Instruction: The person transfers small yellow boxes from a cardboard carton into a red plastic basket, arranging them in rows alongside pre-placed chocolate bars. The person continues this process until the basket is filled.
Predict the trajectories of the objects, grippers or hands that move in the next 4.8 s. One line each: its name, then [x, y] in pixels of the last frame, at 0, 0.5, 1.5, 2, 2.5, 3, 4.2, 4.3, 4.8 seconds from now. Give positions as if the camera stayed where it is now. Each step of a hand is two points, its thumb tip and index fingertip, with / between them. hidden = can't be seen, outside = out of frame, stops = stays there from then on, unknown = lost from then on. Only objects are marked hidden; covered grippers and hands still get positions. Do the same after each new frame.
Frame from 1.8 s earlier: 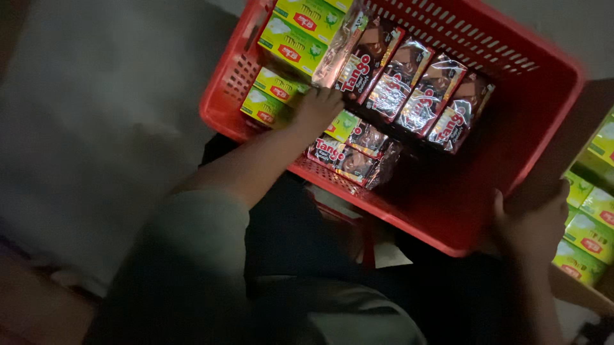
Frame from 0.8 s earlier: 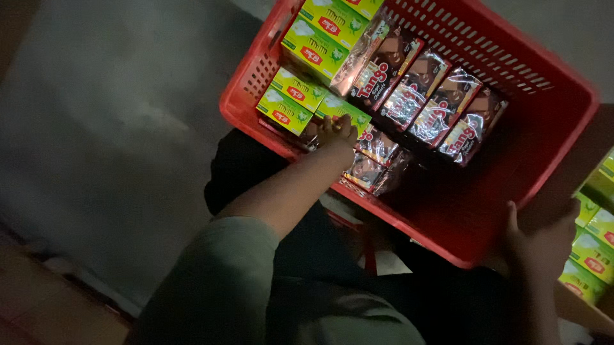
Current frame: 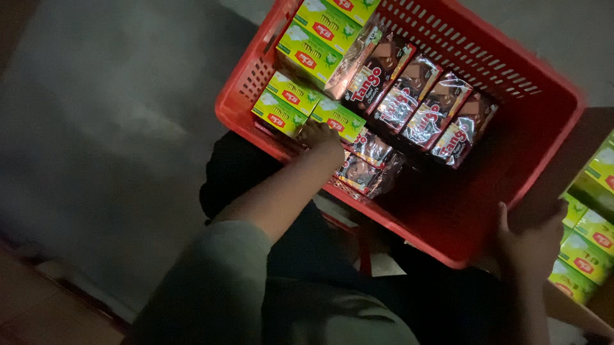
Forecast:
small yellow-green tea box: hidden hidden outside outside outside outside [450, 251] [437, 238] [335, 146]
left hand: [332, 157]/[328, 136] [340, 138]/[328, 126] [411, 208]/[411, 201] [410, 200]/[405, 197] [395, 189]/[388, 193] [409, 199]/[396, 202] [407, 245]/[448, 219] [392, 234]/[428, 204] [317, 162]/[334, 124]
right hand: [501, 206]/[557, 200] [501, 205]/[560, 203] [538, 220]/[566, 210] outside outside outside [446, 277]/[479, 236] [457, 270]/[492, 232] [531, 232]/[547, 220]

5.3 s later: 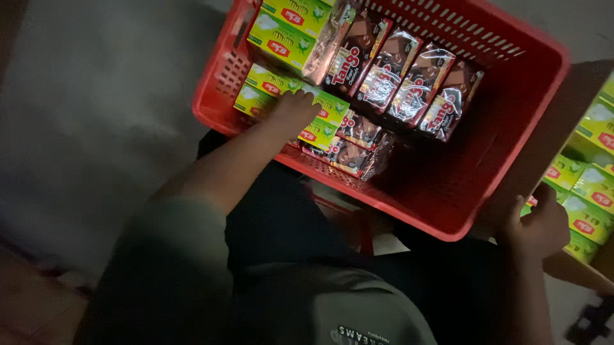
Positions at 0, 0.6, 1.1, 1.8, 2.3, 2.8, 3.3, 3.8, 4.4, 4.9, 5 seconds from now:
small yellow-green tea box: [600, 129] [600, 129] [600, 129] [600, 129] [600, 129] [600, 129] [600, 129] [600, 129] [611, 130] outside outside
left hand: [290, 132]/[314, 109] [293, 134]/[314, 106] [293, 119]/[301, 105] [308, 129]/[339, 128] [311, 134]/[333, 125] [366, 158]/[374, 155] [402, 185]/[391, 182] [402, 182]/[393, 187] [402, 172]/[388, 177] [409, 179]/[397, 185] [411, 184]/[399, 184]
right hand: [518, 194]/[531, 192] [520, 196]/[533, 190] [520, 197]/[532, 190] [522, 195]/[532, 191] [521, 194]/[532, 189] [519, 190]/[531, 187] [548, 193]/[555, 181] outside [591, 161]/outside outside [612, 223]/outside

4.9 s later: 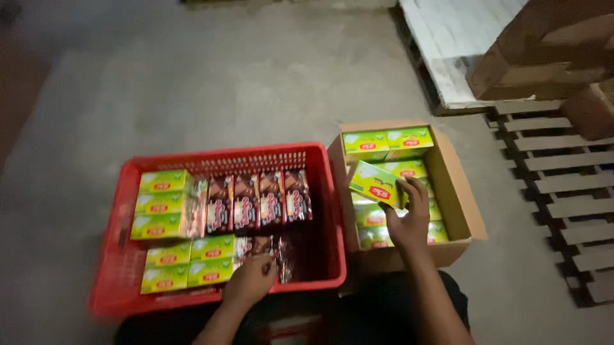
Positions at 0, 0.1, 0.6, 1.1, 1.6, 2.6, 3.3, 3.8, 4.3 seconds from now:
small yellow-green tea box: [377, 185] [363, 197] [279, 257] [223, 258] [257, 245] [258, 243] [252, 241] stops
left hand: [274, 264]/[271, 273] [276, 266]/[272, 271] [271, 286]/[258, 244] [212, 282]/[208, 247] [252, 259]/[250, 235] [239, 252]/[252, 230] [281, 266]/[279, 260] [278, 260]/[276, 263] [278, 262]/[274, 268]
right hand: [384, 203]/[397, 181] [369, 216]/[382, 191] [307, 272]/[291, 245] [312, 236]/[314, 210] [322, 227]/[330, 207] [322, 224]/[328, 199] [320, 224]/[326, 201] [323, 220]/[332, 197] [379, 176]/[383, 161]

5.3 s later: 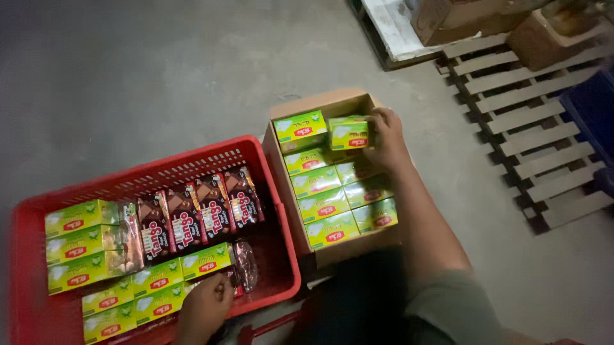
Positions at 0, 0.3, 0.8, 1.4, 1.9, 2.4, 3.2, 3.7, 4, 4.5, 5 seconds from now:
small yellow-green tea box: [350, 133] [354, 160] [280, 253] [224, 292] [206, 282] [214, 282] stops
left hand: [229, 289]/[227, 292] [231, 288]/[228, 294] [230, 305]/[214, 282] [187, 327]/[182, 292] [189, 313]/[182, 277] [198, 311]/[193, 276] [198, 294]/[194, 258] [178, 317]/[179, 261] [175, 315]/[175, 258] [196, 310]/[193, 254] [199, 308]/[194, 254]
right hand: [366, 147]/[365, 120] [359, 181]/[371, 152] [294, 286]/[285, 246] [247, 307]/[233, 269] [267, 243]/[276, 210] stops

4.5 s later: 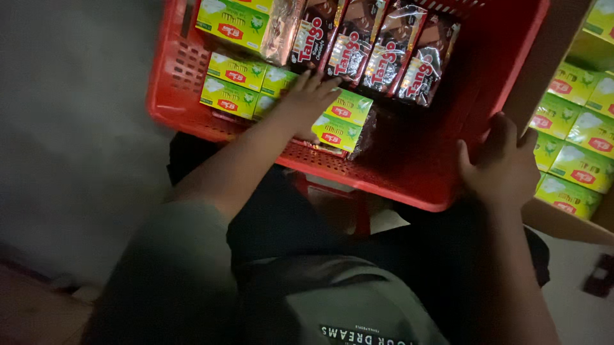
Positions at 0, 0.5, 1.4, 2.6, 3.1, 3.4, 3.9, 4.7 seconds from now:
small yellow-green tea box: [601, 19] [601, 19] [601, 19] [601, 19] [604, 18] [599, 25] outside [385, 178]
left hand: [311, 145]/[341, 90] [312, 144]/[338, 90] [318, 126]/[336, 90] [373, 161]/[364, 161] [364, 152]/[353, 157] [364, 151]/[355, 156] [371, 154]/[360, 160] [362, 213]/[390, 168]
right hand: [460, 145]/[495, 121] [459, 144]/[496, 120] [461, 143]/[497, 120] [566, 138]/[575, 118] outside [580, 71]/outside outside [407, 226]/[411, 174]

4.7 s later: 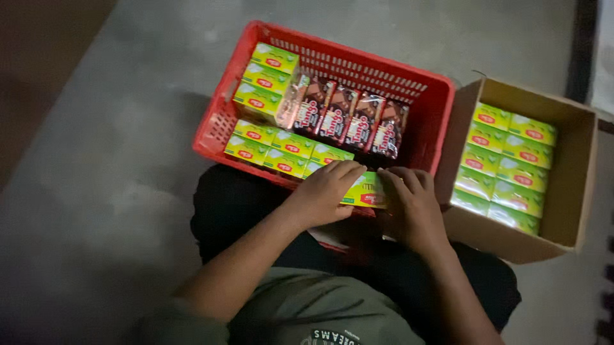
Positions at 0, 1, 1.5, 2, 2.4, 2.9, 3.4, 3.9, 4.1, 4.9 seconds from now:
small yellow-green tea box: [365, 189] [322, 89] [321, 76] stops
left hand: [349, 208]/[365, 170] [309, 98]/[312, 73] [316, 102]/[330, 77] [313, 101]/[327, 78] [314, 104]/[329, 77] [341, 151]/[348, 129] [353, 189]/[355, 183] [361, 188]/[363, 185] [359, 188]/[359, 187] [355, 188]/[355, 188]
right hand: [383, 221]/[379, 174] [425, 165]/[458, 157] [425, 163]/[455, 159] [423, 163]/[454, 159] [423, 163]/[455, 157] [425, 165]/[459, 155] [445, 157]/[464, 153] [535, 205]/[539, 185] [530, 207]/[537, 194] [531, 208]/[529, 190]

